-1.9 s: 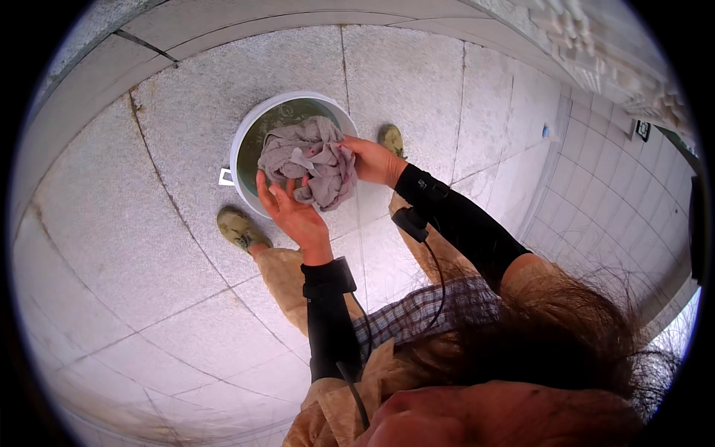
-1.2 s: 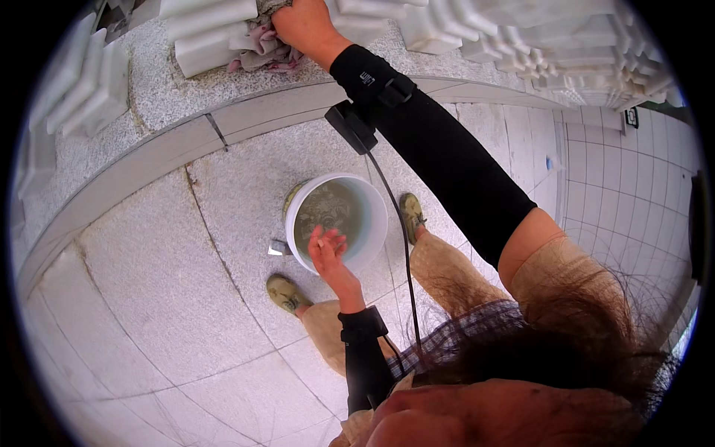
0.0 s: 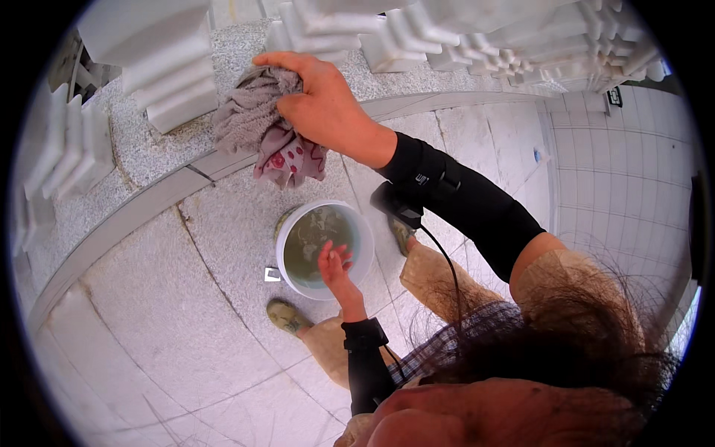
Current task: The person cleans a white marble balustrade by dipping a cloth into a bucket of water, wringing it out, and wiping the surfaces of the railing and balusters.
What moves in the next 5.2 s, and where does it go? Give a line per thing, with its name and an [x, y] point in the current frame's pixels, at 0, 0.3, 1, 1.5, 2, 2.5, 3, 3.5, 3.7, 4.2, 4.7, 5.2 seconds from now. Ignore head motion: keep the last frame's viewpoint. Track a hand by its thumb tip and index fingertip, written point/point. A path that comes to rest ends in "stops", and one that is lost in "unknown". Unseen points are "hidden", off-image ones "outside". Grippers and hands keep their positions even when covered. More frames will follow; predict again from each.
gray cloth with pink pattern: [266, 123] [262, 104] [233, 140] [147, 175] [199, 160] [231, 169] [197, 201] [233, 167] [223, 188] [272, 151] [105, 181] [176, 131]
left hand: [332, 251]/[329, 242] [327, 257]/[325, 247] [321, 268]/[318, 255] [329, 272]/[328, 261] [330, 271]/[329, 260] [315, 275]/[314, 263] [335, 274]/[333, 263] [328, 271]/[326, 261] [324, 277]/[322, 265] [329, 265]/[327, 254] [307, 269]/[306, 257] [293, 284]/[292, 269]
right hand: [289, 98]/[260, 68] [243, 42]/[247, 28] [251, 136]/[248, 125] [176, 161]/[155, 143] [253, 124]/[223, 108] [242, 131]/[213, 104] [174, 163]/[141, 162] [248, 118]/[217, 113] [197, 143]/[160, 141] [285, 106]/[258, 103] [93, 107]/[74, 72] [153, 74]/[155, 51]

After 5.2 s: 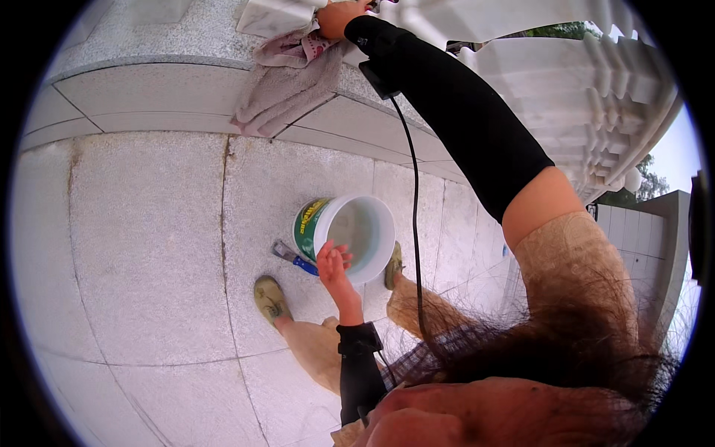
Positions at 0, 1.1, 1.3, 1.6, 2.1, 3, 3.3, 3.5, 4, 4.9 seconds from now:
gray cloth with pink pattern: [290, 76] [315, 105] [307, 86] [296, 96] [315, 60] [287, 82] [297, 74] [280, 80] [325, 157] [331, 250]
left hand: [333, 249]/[331, 240] [343, 239]/[339, 233] [342, 239]/[338, 232] [341, 241]/[338, 233] [342, 236]/[339, 228] [351, 236]/[347, 229] [352, 238]/[347, 231] [347, 243]/[342, 236] [347, 244]/[342, 237] [354, 268]/[340, 265]
right hand: [316, 22]/[326, 8] [333, 104]/[327, 74] [325, 42]/[327, 21] [314, 78]/[321, 57] [328, 40]/[346, 20] [301, 74]/[301, 52] [310, 32]/[324, 16] [291, 41]/[308, 21] [329, 170]/[331, 147] [364, 258]/[361, 236]

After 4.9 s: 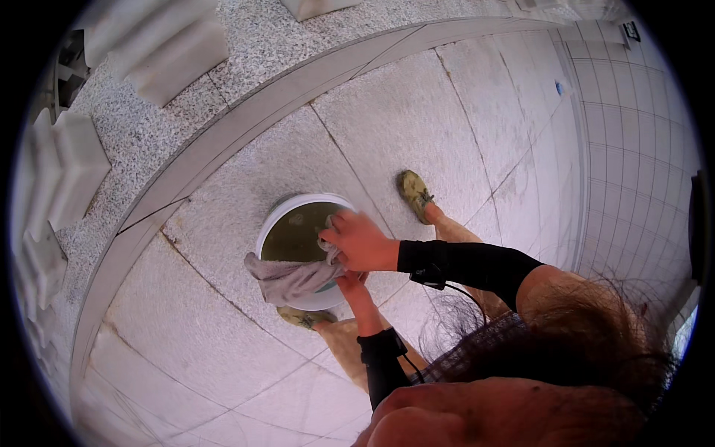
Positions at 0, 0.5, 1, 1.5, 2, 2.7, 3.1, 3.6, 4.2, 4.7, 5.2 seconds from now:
gray cloth with pink pattern: [299, 275] [290, 252] [307, 257] [295, 261] [304, 250] [324, 276] [341, 273] [352, 267] [338, 274] [343, 260] [328, 261]
left hand: [349, 259]/[339, 254] [321, 274]/[315, 272] [310, 275]/[313, 264] [316, 270]/[323, 256] [328, 270]/[328, 267] [289, 289]/[296, 260] [331, 271]/[313, 247] [339, 266]/[330, 244] [325, 270]/[325, 251] [327, 264]/[332, 258] [303, 273]/[313, 258]
right hand: [347, 254]/[330, 230] [322, 260]/[309, 247] [351, 279]/[342, 276] [331, 258]/[323, 248] [341, 270]/[318, 249] [378, 301]/[347, 274] [352, 283]/[328, 245] [330, 256]/[314, 225] [346, 273]/[316, 248] [332, 262]/[337, 239] [316, 253]/[307, 226]

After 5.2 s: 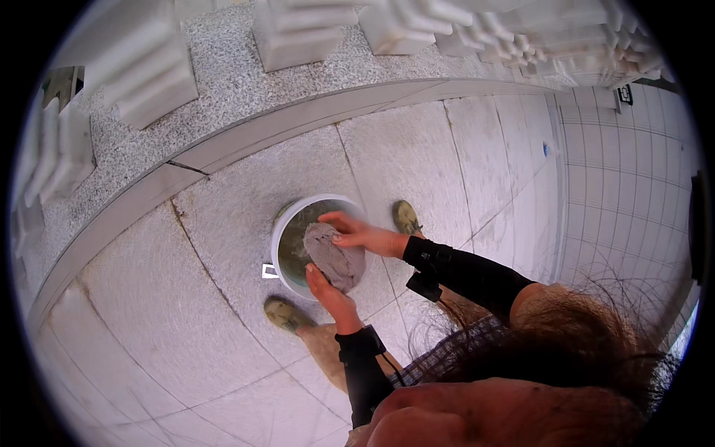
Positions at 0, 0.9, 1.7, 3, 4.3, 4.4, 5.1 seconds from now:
gray cloth with pink pattern: [334, 257] [241, 25] hidden hidden hidden hidden hidden
left hand: [308, 266]/[318, 256] [310, 265]/[303, 253] [318, 257]/[307, 248] [331, 253]/[323, 244] [364, 242]/[355, 235] [364, 241]/[354, 235] [357, 250]/[349, 244]
right hand: [331, 242]/[320, 223] [222, 13]/outside outside outside outside outside outside

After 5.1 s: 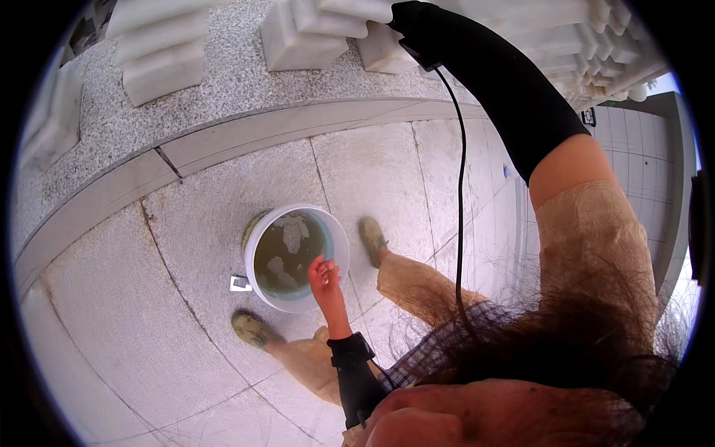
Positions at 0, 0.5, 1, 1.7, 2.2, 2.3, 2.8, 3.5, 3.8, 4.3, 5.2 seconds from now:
gray cloth with pink pattern: hidden hidden [352, 34] [406, 292] [478, 228] [494, 218] [525, 178] [652, 120] [647, 100] stops
left hand: [332, 261]/[322, 255] [335, 258]/[326, 252] [339, 255]/[328, 248] [374, 277]/[359, 273] [470, 212]/[447, 213] [487, 194]/[464, 197] [601, 113]/[592, 91] unknown
right hand: outside outside [349, 43]/[366, 22] [439, 293]/[422, 264] [499, 235]/[479, 209] [513, 218]/[493, 196] [530, 180]/[518, 167] [653, 135]/[653, 130] [649, 114]/[651, 101] stops

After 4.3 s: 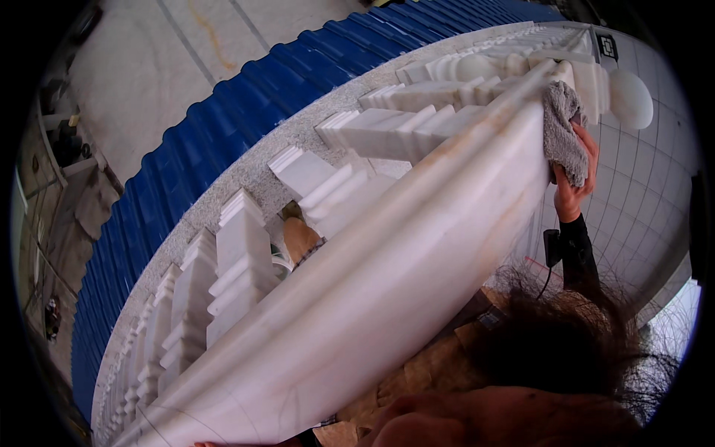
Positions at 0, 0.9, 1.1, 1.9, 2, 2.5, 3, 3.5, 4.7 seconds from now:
gray cloth with pink pattern: [563, 132] [567, 134] [564, 133] [564, 122] [563, 120] [509, 352] [353, 378] [240, 358] [141, 244]
right hand: [556, 157]/[572, 131] [557, 159]/[575, 136] [554, 158]/[574, 135] [556, 147]/[574, 128] [556, 145]/[575, 128] [507, 336]/[530, 365] [351, 383]/[349, 378] [233, 356]/[230, 343] [144, 254]/[146, 233]

